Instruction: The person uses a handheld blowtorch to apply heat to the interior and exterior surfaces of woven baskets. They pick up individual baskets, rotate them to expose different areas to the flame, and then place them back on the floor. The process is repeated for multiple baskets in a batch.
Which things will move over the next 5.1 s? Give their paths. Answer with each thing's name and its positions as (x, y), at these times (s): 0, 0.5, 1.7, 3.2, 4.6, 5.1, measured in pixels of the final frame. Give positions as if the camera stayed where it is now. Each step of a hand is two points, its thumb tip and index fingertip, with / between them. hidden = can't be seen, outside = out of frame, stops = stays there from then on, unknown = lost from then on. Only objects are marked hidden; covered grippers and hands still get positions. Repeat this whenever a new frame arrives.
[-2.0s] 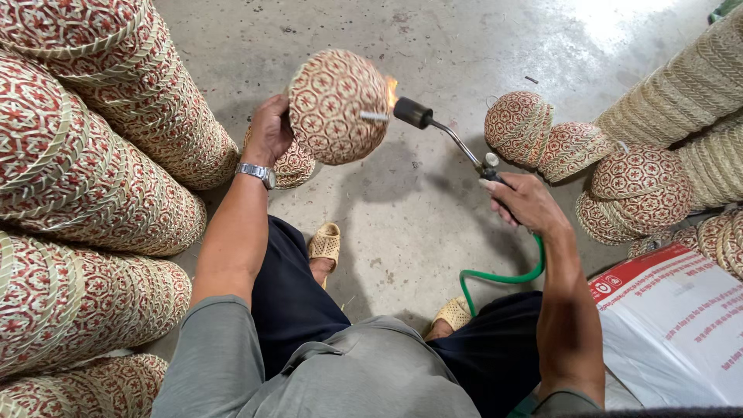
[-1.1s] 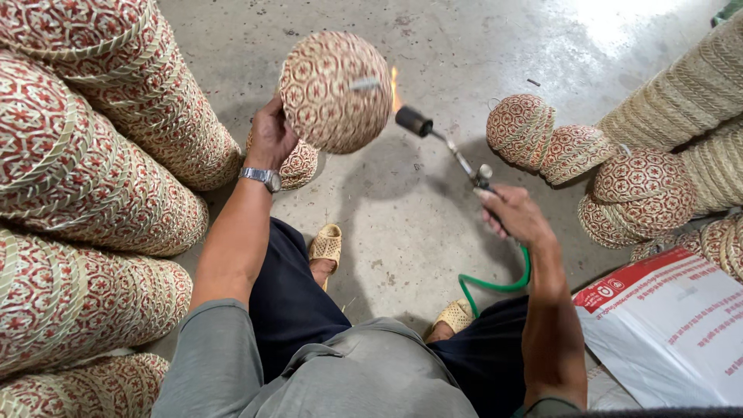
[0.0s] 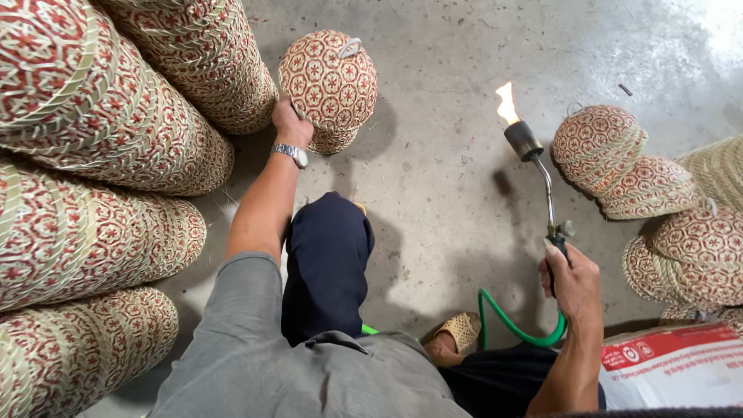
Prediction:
blowtorch with green hose: (548, 192) (548, 178) (566, 168) outside outside (694, 224)
red-patterned woven basket: (329, 80) (324, 96) (314, 93) stops
stack of nested woven baskets: (613, 160) (613, 160) (613, 160) (618, 134) (502, 193) (513, 190)
left hand: (288, 89)/(297, 82) (287, 111)/(295, 105) (358, 111)/(371, 98) (590, 176)/(613, 170) (428, 234)/(421, 224) (473, 194)/(469, 192)
right hand: (549, 245)/(543, 264) (552, 230)/(546, 244) (564, 225)/(555, 235) (706, 252)/(702, 264) (705, 258)/(700, 266) (662, 276)/(659, 277)

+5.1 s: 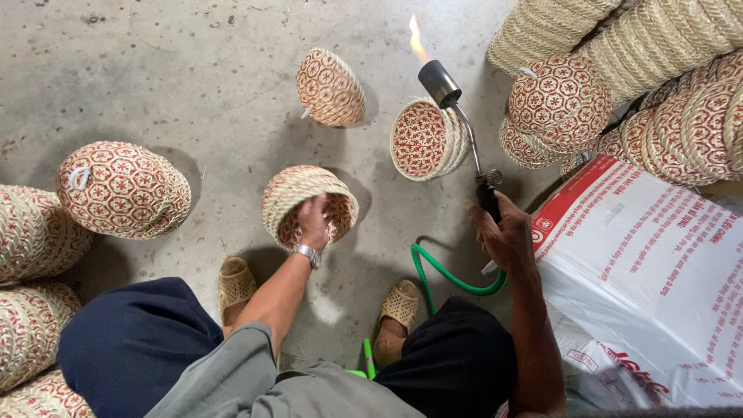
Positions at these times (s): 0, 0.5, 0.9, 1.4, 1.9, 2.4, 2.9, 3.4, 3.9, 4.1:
blowtorch with green hose: (472, 142) (464, 158) (396, 193) (354, 224) (324, 246) (289, 251) (274, 261) (283, 244) (275, 245) (266, 241)
red-patterned woven basket: (317, 218) (290, 222) (280, 242) (297, 260) (170, 201) (130, 165) (106, 152) (106, 176) (120, 207) (126, 207)
stack of nested woven baskets: (306, 202) (262, 226) (232, 273) (222, 368) stops
left hand: (321, 195)/(323, 191) (263, 192)/(269, 196) (258, 215)/(261, 218) (297, 261)/(295, 259) (138, 208)/(138, 177) (31, 167)/(64, 165) outside/(33, 158) outside/(16, 188) (10, 188)/(37, 220) (36, 183)/(55, 217)
right hand: (471, 205)/(474, 204) (467, 231)/(473, 232) (418, 273)/(417, 250) (368, 287)/(380, 273) (372, 307)/(375, 312) (336, 313)/(348, 312) (328, 320)/(331, 313) (335, 301)/(348, 311) (332, 302)/(345, 311) (318, 298)/(333, 303)

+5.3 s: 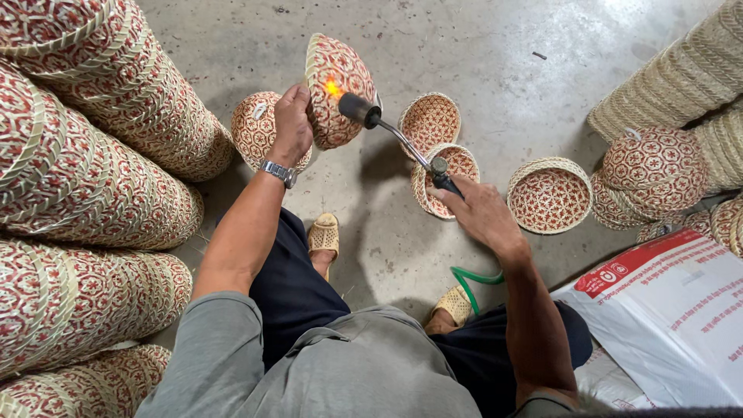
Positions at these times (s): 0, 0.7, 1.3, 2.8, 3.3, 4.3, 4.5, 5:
blowtorch with green hose: (406, 143) (423, 156) (465, 145) (430, 138) (453, 163) (460, 108) (445, 101) (490, 85)
red-patterned woven basket: (340, 92) (312, 69) (329, 83) (341, 94) (342, 89) (376, 96) (378, 98) (395, 107)
left hand: (302, 84)/(315, 80) (261, 87)/(270, 75) (264, 74)/(272, 64) (305, 76)/(312, 75) (316, 78)/(321, 79) (368, 162)/(369, 156) (371, 166)/(373, 158) (402, 186)/(401, 174)
right hand: (436, 192)/(441, 183) (451, 205)/(458, 220) (491, 194)/(490, 212) (465, 192)/(464, 202) (485, 208)/(487, 225) (476, 155)/(482, 175) (462, 150)/(470, 170) (447, 143)/(459, 156)

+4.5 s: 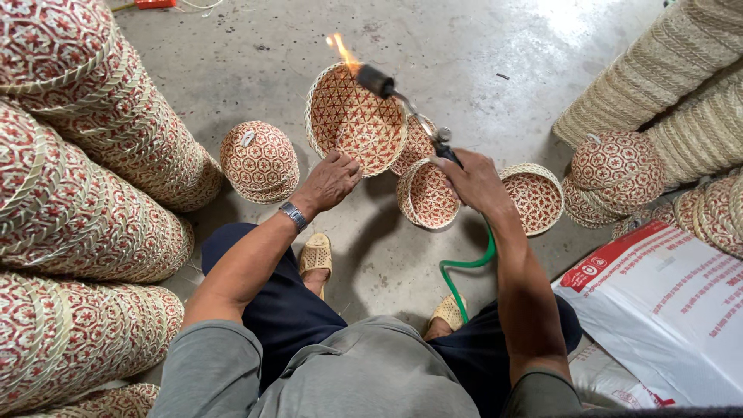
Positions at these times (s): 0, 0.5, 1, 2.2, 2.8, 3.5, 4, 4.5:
blowtorch with green hose: (418, 117) (457, 101) (455, 104) (408, 118) (395, 134) (386, 147) (394, 139) (406, 149)
red-patterned woven basket: (356, 118) (373, 126) (395, 172) (361, 116) (355, 103) (328, 77) (329, 77) (309, 74)
left hand: (354, 182)/(356, 174) (385, 199)/(383, 188) (365, 150)/(341, 108) (331, 141)/(324, 129) (326, 129)/(320, 115) (302, 117)/(296, 105) (302, 118)/(295, 104) (289, 118)/(282, 107)
right hand: (437, 160)/(446, 178) (423, 155)/(435, 166) (443, 165)/(460, 169) (424, 169)/(429, 171) (407, 174)/(424, 184) (414, 189)/(426, 201) (414, 183)/(429, 192) (428, 193)/(440, 206)

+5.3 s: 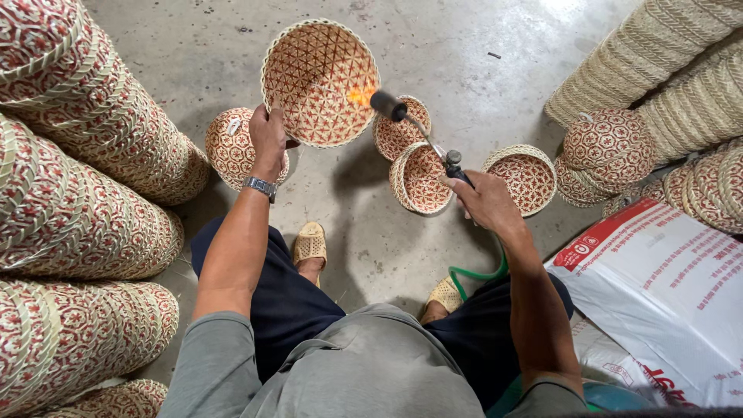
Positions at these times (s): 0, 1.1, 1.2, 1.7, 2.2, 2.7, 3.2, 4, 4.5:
blowtorch with green hose: (428, 138) (385, 132) (409, 125) (459, 145) (426, 144) (397, 161) (422, 155) (466, 121) (448, 108)
red-patterned woven basket: (319, 84) (362, 122) (362, 133) (348, 175) (326, 125) (311, 99) (314, 96) (239, 114) (237, 142)
left hand: (277, 101)/(282, 107) (314, 123)/(311, 95) (325, 129)/(317, 107) (338, 173)/(331, 167) (291, 111)/(296, 115) (260, 104)/(276, 96) (259, 96)/(272, 96) (198, 134)/(208, 126) (195, 160)/(203, 157)
right hand: (448, 178)/(461, 201) (408, 171)/(423, 186) (427, 168)/(441, 185) (475, 194)/(479, 211) (454, 187)/(459, 205) (435, 207)/(437, 223) (454, 194)/(456, 207) (481, 163)/(483, 184) (468, 149)/(470, 168)

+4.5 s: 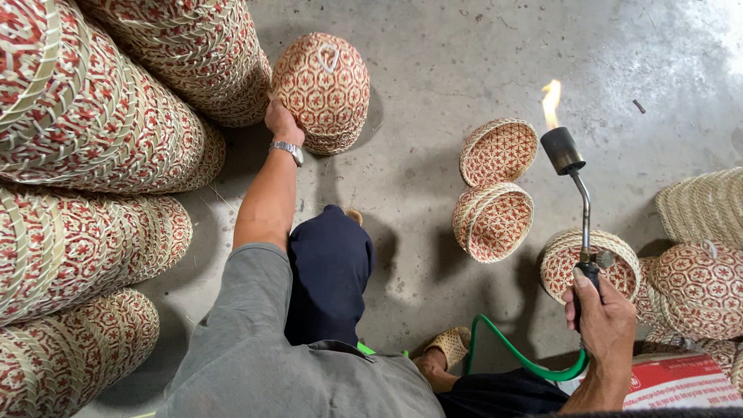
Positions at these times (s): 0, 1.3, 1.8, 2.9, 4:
blowtorch with green hose: (585, 209) (691, 240) (703, 256) (637, 233) (549, 261)
red-patterned woven basket: (499, 152) (499, 152) (504, 142) (382, 160) (458, 98)
left hand: (271, 91)/(279, 88) (475, 202)/(472, 178) (485, 147)/(472, 121) (378, 194)/(358, 180) (393, 131)/(400, 102)
right hand: (579, 272)/(567, 290) (642, 287)/(627, 302) (650, 307)/(638, 319) (603, 288)/(599, 293) (541, 322)/(541, 325)

